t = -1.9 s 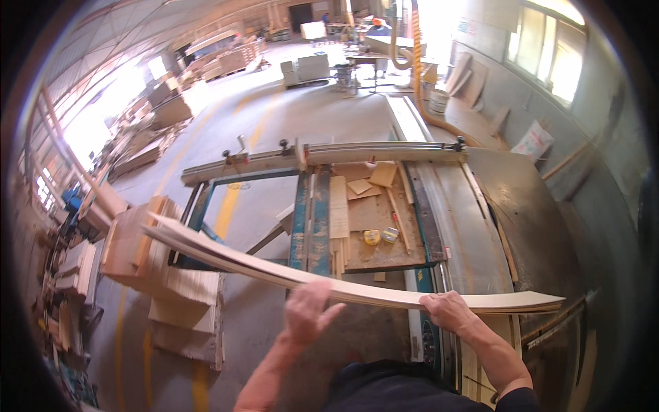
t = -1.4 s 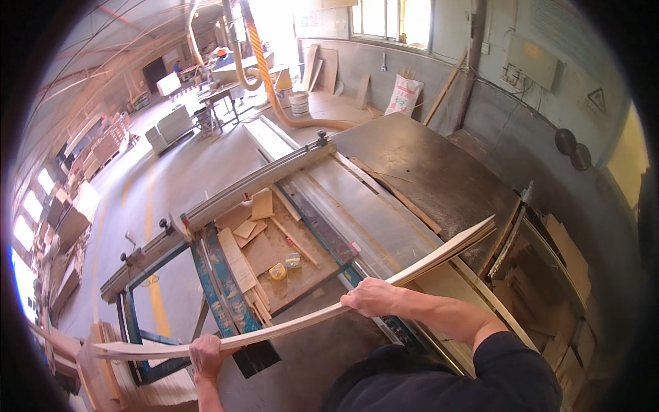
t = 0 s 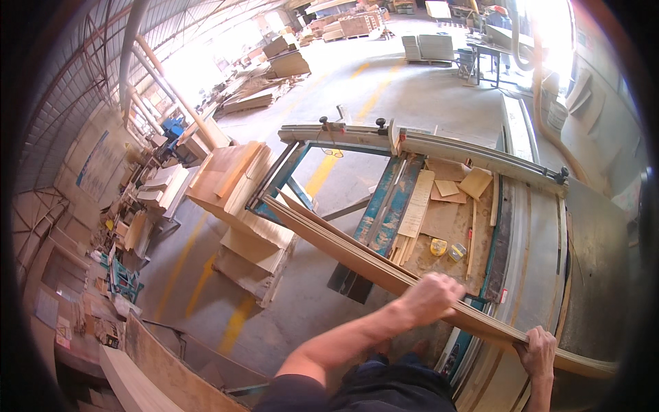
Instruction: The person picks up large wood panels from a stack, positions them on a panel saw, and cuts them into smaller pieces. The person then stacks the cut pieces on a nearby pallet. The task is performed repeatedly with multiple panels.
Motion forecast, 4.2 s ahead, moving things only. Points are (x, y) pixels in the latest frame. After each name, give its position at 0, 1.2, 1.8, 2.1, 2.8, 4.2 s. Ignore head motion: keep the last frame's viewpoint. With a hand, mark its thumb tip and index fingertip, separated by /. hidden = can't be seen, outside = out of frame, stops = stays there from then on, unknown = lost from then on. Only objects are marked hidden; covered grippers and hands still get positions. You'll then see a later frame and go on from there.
bundle of long thin wood panels: (458, 312) (513, 323) (504, 305) (476, 305) (453, 261) (458, 271)
left hand: (453, 312)/(452, 295) (471, 309)/(458, 294) (474, 287)/(478, 274) (307, 238)/(302, 230) (314, 200)/(322, 203) (306, 215)/(313, 214)
right hand: (513, 346)/(528, 341) (557, 342)/(570, 337) (503, 310)/(517, 306) (503, 317)/(517, 311) (499, 287)/(507, 277) (498, 303)/(510, 290)

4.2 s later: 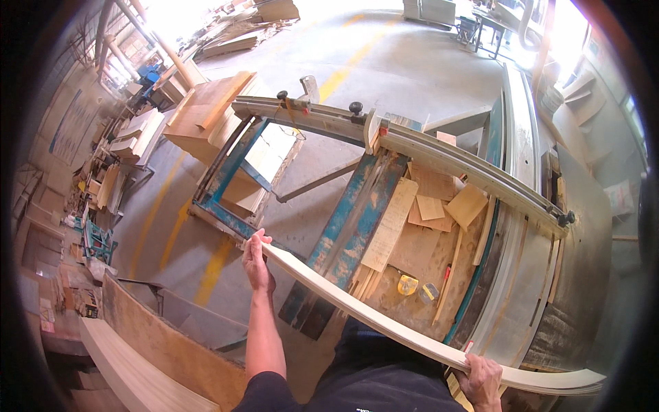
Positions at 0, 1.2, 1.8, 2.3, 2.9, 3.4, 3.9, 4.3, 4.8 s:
bundle of long thin wood panels: (417, 342) (418, 356) (442, 371) (480, 324) (512, 300) (516, 291) (483, 287) (499, 276) (496, 256)
left hand: (251, 237)/(262, 230) (253, 260)/(254, 253) (242, 291)/(238, 293) (223, 278)/(223, 270) (308, 228)/(308, 219) (311, 226)/(310, 217) (289, 252)/(283, 237) (347, 228)/(342, 226) (352, 201)/(347, 200)
right hand: (452, 369)/(467, 363) (464, 380)/(473, 377) (460, 378)/(464, 380) (474, 357)/(481, 360) (458, 308)/(464, 306) (456, 301)/(461, 301) (480, 318)/(482, 318) (506, 305)/(509, 298) (507, 289)/(509, 280)

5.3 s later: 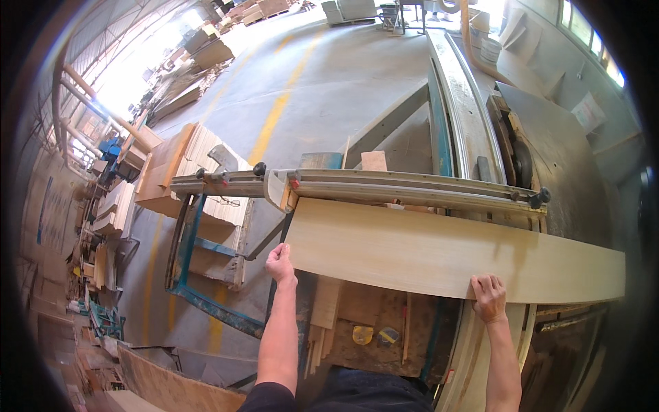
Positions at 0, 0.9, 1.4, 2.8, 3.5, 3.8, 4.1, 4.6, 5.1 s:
bundle of long thin wood panels: (453, 255) (457, 253) (449, 253) (425, 247) (412, 244) (416, 241) (417, 242) (425, 244) (430, 246)
left hand: (285, 243)/(282, 242) (288, 245)/(286, 246) (286, 251)/(280, 252) (298, 274)/(291, 270) (299, 265)/(291, 264) (299, 264)/(292, 263) (300, 264)/(295, 263) (299, 263)/(291, 254) (296, 263)/(288, 255)
right hand: (476, 288)/(474, 278) (478, 288)/(473, 275) (466, 294)/(472, 277) (411, 288)/(414, 270) (421, 287)/(421, 273) (423, 287)/(421, 273) (425, 288)/(421, 274) (431, 291)/(427, 276) (429, 291)/(434, 277)

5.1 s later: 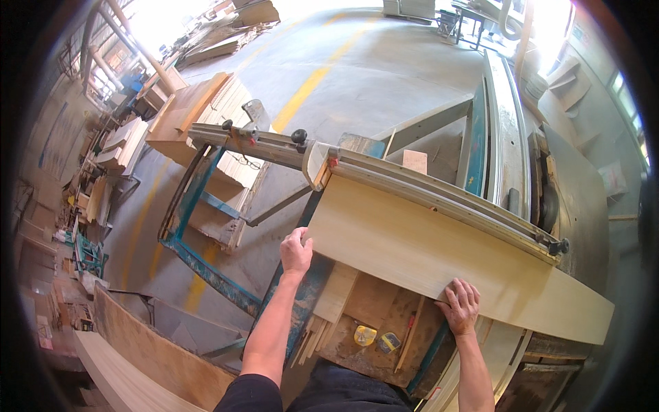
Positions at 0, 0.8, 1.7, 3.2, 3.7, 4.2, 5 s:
bundle of long thin wood panels: (453, 257) (460, 265) (465, 268) (466, 267) (466, 267) (466, 268) (482, 278)
left hand: (310, 239)/(304, 228) (310, 230)/(306, 227) (307, 225)/(305, 226) (307, 222)/(304, 225) (308, 222)/(304, 223) (315, 217)/(309, 218) (299, 220)/(285, 214)

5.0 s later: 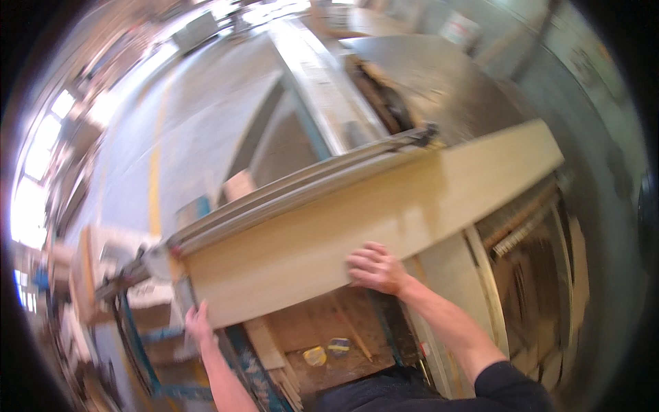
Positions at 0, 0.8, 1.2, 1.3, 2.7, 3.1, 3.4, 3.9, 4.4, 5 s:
bundle of long thin wood panels: (381, 221) (424, 205) (425, 202) (427, 203) (379, 217) (382, 217) (383, 216) (387, 216) (358, 220) (272, 273)
left hand: (204, 303)/(193, 305) (327, 289)/(326, 268) (326, 290)/(326, 271) (325, 291)/(326, 272) (331, 284)/(326, 261) (210, 299)/(197, 297) (204, 298)/(198, 297) (205, 295)/(205, 297) (235, 312)/(239, 312) (264, 301)/(271, 295)
right hand: (357, 281)/(356, 272) (462, 235)/(465, 224) (462, 229)/(464, 225) (463, 227)/(465, 225) (413, 250)/(415, 232) (416, 250)/(419, 232) (416, 251)/(419, 232) (417, 251)/(421, 232) (423, 244)/(425, 221) (250, 311)/(226, 298)

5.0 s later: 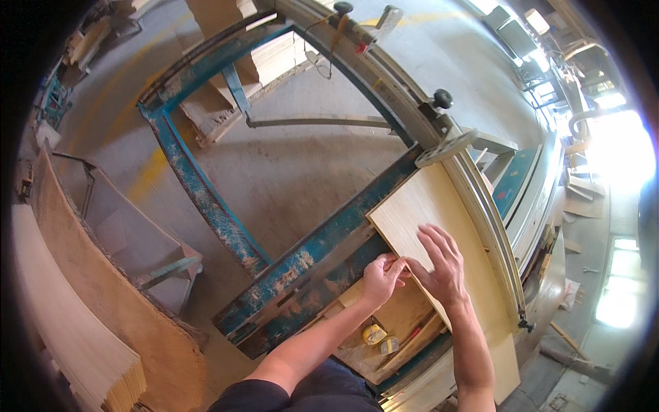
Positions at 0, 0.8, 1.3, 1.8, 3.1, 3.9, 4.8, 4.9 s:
bundle of long thin wood panels: (468, 283) (456, 252) (456, 250) (469, 286) (488, 334) (492, 335) (491, 327) (491, 326)
sliding saw carriage with crosscut fence: (458, 160) (458, 160) (458, 160) (458, 160) (505, 245) (516, 265) (511, 242) (510, 240)
left hand: (403, 258)/(403, 256) (410, 272)/(411, 271) (410, 272)/(411, 270) (395, 263)/(396, 263) (449, 347)/(477, 328) (461, 341)/(485, 323) (466, 338)/(488, 321) (466, 338)/(489, 320)
right hand: (410, 263)/(422, 235) (384, 235)/(385, 204) (383, 234)/(385, 204) (406, 277)/(425, 245) (458, 347)/(470, 342) (476, 371)/(482, 368) (481, 366)/(488, 356) (481, 365)/(488, 356)

